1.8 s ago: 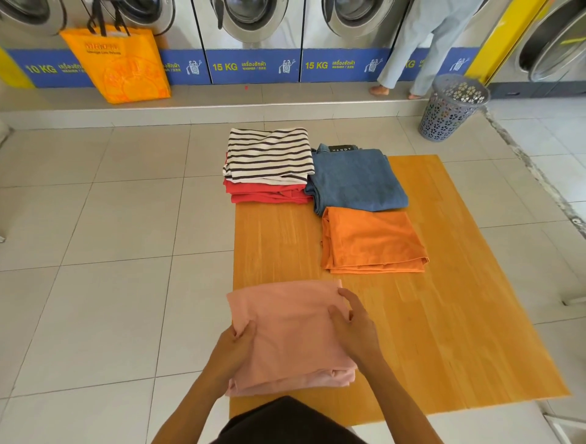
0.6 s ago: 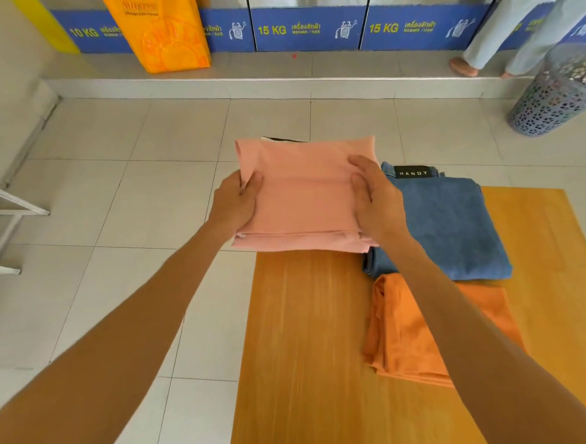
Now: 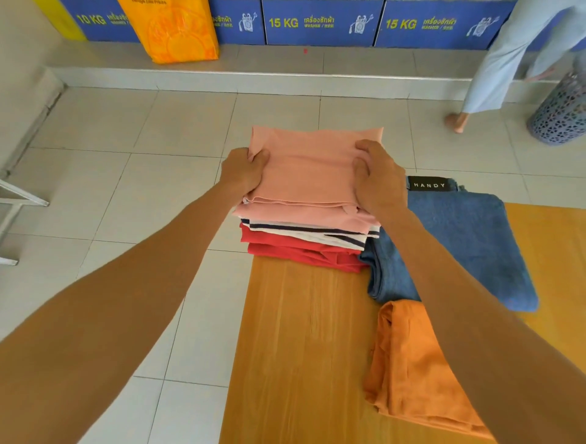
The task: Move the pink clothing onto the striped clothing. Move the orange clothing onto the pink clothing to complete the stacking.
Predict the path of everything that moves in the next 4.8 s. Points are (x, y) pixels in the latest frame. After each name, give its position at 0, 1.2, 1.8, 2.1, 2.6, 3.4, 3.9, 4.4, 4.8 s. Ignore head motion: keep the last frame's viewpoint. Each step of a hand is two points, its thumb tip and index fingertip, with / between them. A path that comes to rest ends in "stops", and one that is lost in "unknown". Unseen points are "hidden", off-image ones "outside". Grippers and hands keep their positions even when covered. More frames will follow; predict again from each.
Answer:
folded pink clothing: (311, 176) (315, 174) (344, 184) (347, 217) stops
folded orange clothing: (423, 366) (423, 366) (423, 366) (423, 366) (465, 374) (323, 146) (325, 171) (321, 160) (330, 165)
left hand: (266, 148)/(259, 165) (329, 203)/(337, 193) (303, 204)/(305, 187) (253, 212)/(240, 201) (438, 372)/(406, 363) (249, 134)/(247, 136) (267, 163)/(261, 182) (321, 196)/(319, 186) (289, 182)/(287, 182)
right hand: (361, 158)/(357, 143) (361, 176)/(372, 158) (371, 212)/(376, 226) (429, 260)/(432, 277) (514, 386)/(544, 396) (392, 143)/(382, 141) (381, 178)/(385, 194) (322, 161)/(316, 154) (312, 171)/(320, 146)

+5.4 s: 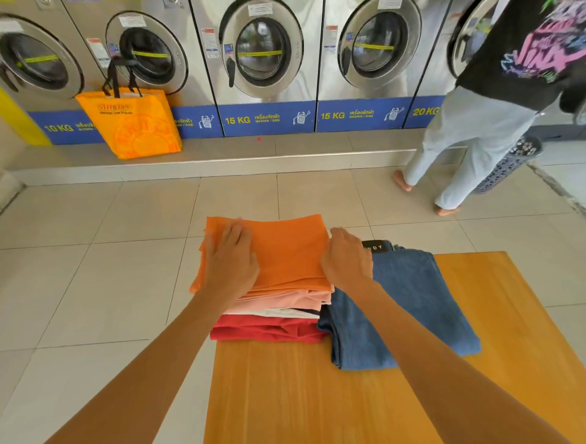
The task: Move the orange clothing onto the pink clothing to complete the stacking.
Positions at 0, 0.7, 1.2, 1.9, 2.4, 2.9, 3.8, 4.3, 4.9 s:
folded orange clothing: (272, 254) (272, 254) (272, 254) (253, 260) (254, 260) (253, 261) (260, 261) (265, 261) (272, 261)
left hand: (254, 247)/(246, 225) (250, 248)/(238, 226) (231, 254)/(215, 236) (212, 222)/(205, 221) (206, 246)/(201, 257) (197, 269)/(180, 268) (261, 244)/(254, 228) (270, 251)/(254, 229) (268, 250)/(253, 229)
right hand: (332, 244)/(332, 240) (308, 245)/(307, 224) (272, 250)/(275, 231) (240, 278)/(258, 233) (238, 280)/(259, 232) (240, 280)/(258, 233) (268, 261)/(276, 237) (304, 262)/(324, 256) (316, 267)/(320, 281)

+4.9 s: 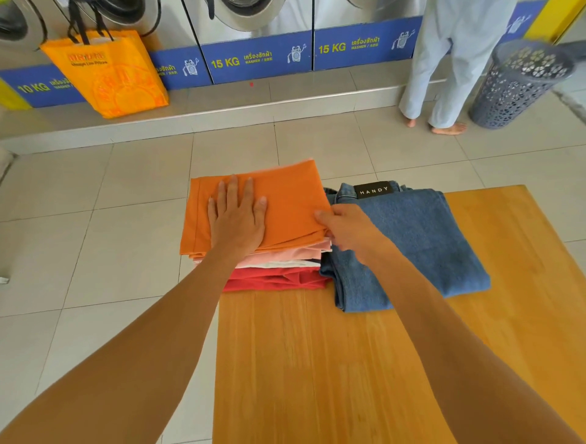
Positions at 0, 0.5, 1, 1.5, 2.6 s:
left hand: (263, 198)/(246, 176) (262, 197)/(246, 176) (256, 198)/(239, 177) (241, 196)/(223, 180) (215, 192)/(203, 186)
right hand: (315, 212)/(321, 226) (315, 220)/(321, 215) (336, 234)/(334, 231) (275, 194)/(285, 173) (308, 177)/(318, 166)

